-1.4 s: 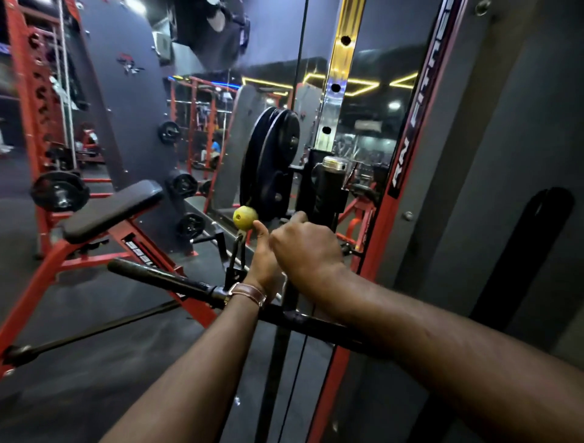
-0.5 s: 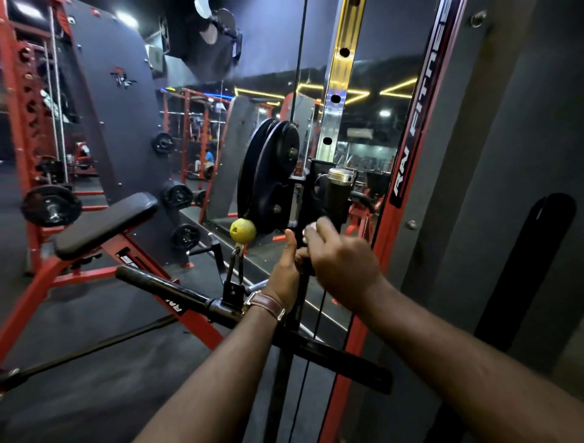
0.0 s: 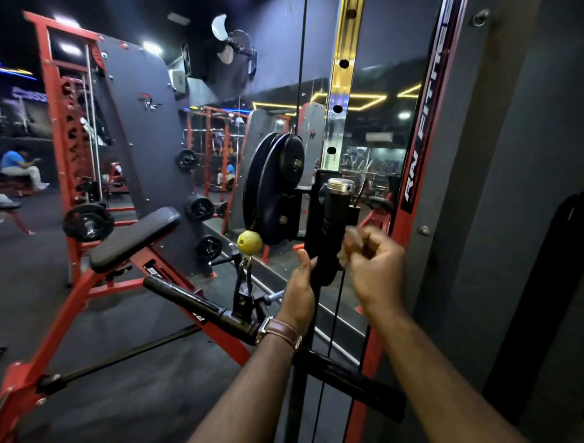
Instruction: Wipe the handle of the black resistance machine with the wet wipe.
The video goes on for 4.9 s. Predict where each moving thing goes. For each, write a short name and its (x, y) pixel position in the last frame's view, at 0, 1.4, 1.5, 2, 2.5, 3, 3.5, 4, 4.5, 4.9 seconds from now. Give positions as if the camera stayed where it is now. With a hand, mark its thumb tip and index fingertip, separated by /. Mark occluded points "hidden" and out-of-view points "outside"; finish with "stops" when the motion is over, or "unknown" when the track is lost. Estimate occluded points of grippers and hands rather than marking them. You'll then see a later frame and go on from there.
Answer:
white wet wipe: (351, 237) (354, 251) (350, 224) (340, 209) (320, 212) (319, 221) (315, 224) (312, 227) (326, 204) (359, 187)
left hand: (303, 251)/(339, 261) (303, 264)/(319, 256) (302, 264)/(327, 256) (305, 244)/(349, 257) (299, 237)/(341, 261) (288, 237)/(348, 255) (286, 236)/(342, 253) (291, 232)/(343, 264) (305, 230)/(344, 260) (318, 233)/(352, 254)
right hand: (344, 243)/(341, 243) (346, 239)/(349, 242) (351, 219)/(352, 219) (341, 216)/(345, 213) (332, 207)/(330, 207) (330, 231)/(332, 245) (320, 257)/(327, 270) (326, 232)/(320, 234) (335, 203)/(327, 202) (361, 184)/(360, 186)

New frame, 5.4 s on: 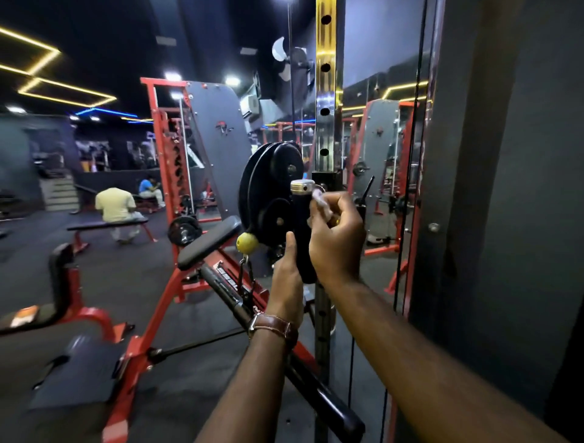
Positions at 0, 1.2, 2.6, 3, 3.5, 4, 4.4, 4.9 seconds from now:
white wet wipe: (321, 201) (294, 173) (316, 219) (305, 235) (287, 232) (287, 234) (287, 270) outside
left hand: (294, 234)/(322, 238) (296, 229)/(313, 234) (295, 224)/(320, 236) (298, 227)/(325, 242) (302, 241)/(314, 253) (269, 230)/(311, 256) (269, 250)/(308, 263) (376, 401)/(393, 427)
right hand: (314, 203)/(315, 209) (306, 191)/(300, 172) (315, 227)/(316, 213) (302, 248)/(305, 237) (290, 234)/(291, 232) (290, 239)/(293, 234) (295, 271)/(293, 263) outside/(404, 425)

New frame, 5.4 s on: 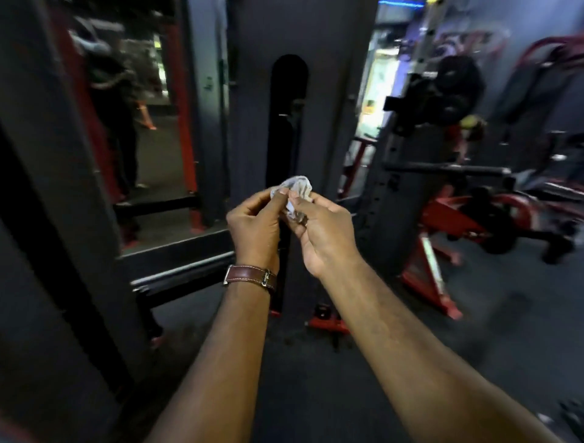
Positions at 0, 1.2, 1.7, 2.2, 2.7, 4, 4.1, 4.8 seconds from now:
white wet wipe: (296, 195) (417, 184) (448, 168) (425, 165) (427, 161) (424, 172) (424, 176) (423, 163)
left hand: (295, 196)/(295, 190) (411, 182)/(414, 183) (429, 175)/(433, 169) (419, 161)/(427, 167) (419, 157)/(426, 166) (411, 164)/(405, 170) stops
right hand: (299, 197)/(296, 191) (419, 182)/(419, 177) (447, 168)/(448, 166) (433, 167)/(433, 163) (429, 163)/(428, 159) (425, 172)/(425, 166) (421, 174)/(421, 169) (432, 165)/(430, 160)

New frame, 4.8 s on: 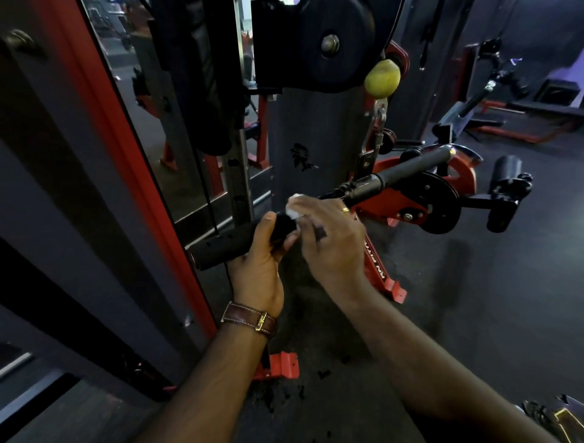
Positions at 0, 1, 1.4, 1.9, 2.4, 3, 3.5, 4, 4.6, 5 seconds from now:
white wet wipe: (295, 206) (305, 204) (317, 205) (295, 225) (309, 234) (278, 210) (329, 199) (318, 225) (299, 235) (279, 221)
left hand: (272, 219)/(272, 220) (268, 215)/(265, 216) (275, 216)/(273, 220) (271, 216)/(260, 217) (247, 211)/(254, 212) (258, 214)/(264, 213) (267, 221)/(266, 218) (251, 227)/(252, 226) (251, 227)/(245, 231) (251, 227)/(253, 231)
right hand: (316, 207)/(310, 195) (324, 210)/(317, 197) (313, 214)/(314, 200) (294, 225)/(297, 209) (315, 226)/(309, 227) (303, 211)/(292, 200) (336, 204)/(329, 191) (306, 222)/(308, 213) (300, 232)/(298, 224) (298, 224)/(296, 206)

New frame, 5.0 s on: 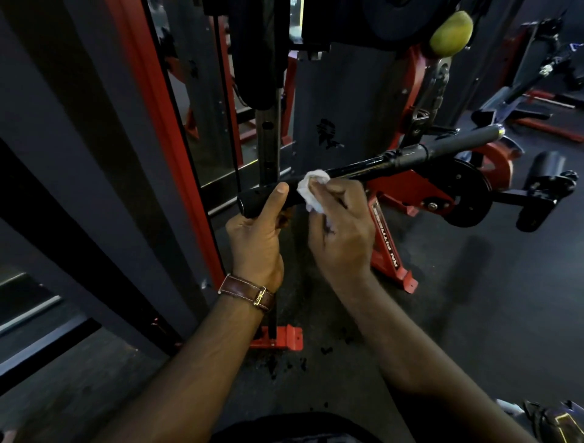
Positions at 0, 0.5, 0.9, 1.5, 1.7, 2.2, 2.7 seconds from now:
white wet wipe: (313, 189) (304, 175) (303, 174) (355, 203) (322, 201) (298, 217) (290, 178)
left hand: (286, 191)/(286, 197) (285, 193)/(292, 194) (279, 190)/(280, 195) (273, 196)/(272, 191) (276, 197)/(274, 194) (279, 200)/(274, 194) (258, 188)/(274, 186)
right hand: (333, 194)/(333, 175) (309, 180)/(307, 169) (308, 180)/(301, 169) (353, 205)/(350, 192) (311, 200)/(313, 187) (294, 212)/(286, 204) (297, 184)/(299, 168)

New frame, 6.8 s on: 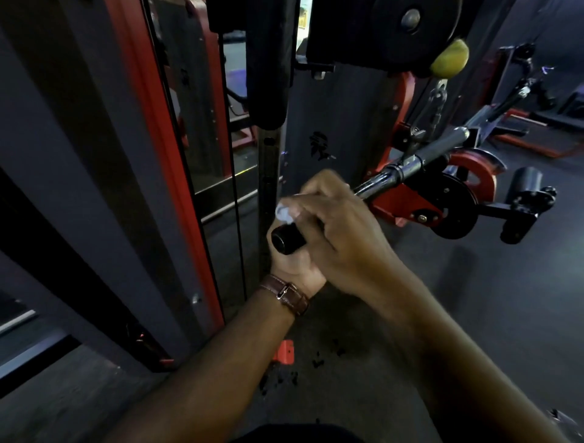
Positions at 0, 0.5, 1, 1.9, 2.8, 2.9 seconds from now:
white wet wipe: (286, 213) (290, 214) (294, 215) (367, 188) (438, 161) (434, 160)
black straight bar cable handle: hidden hidden (405, 173) (409, 168) (391, 171) (389, 171)

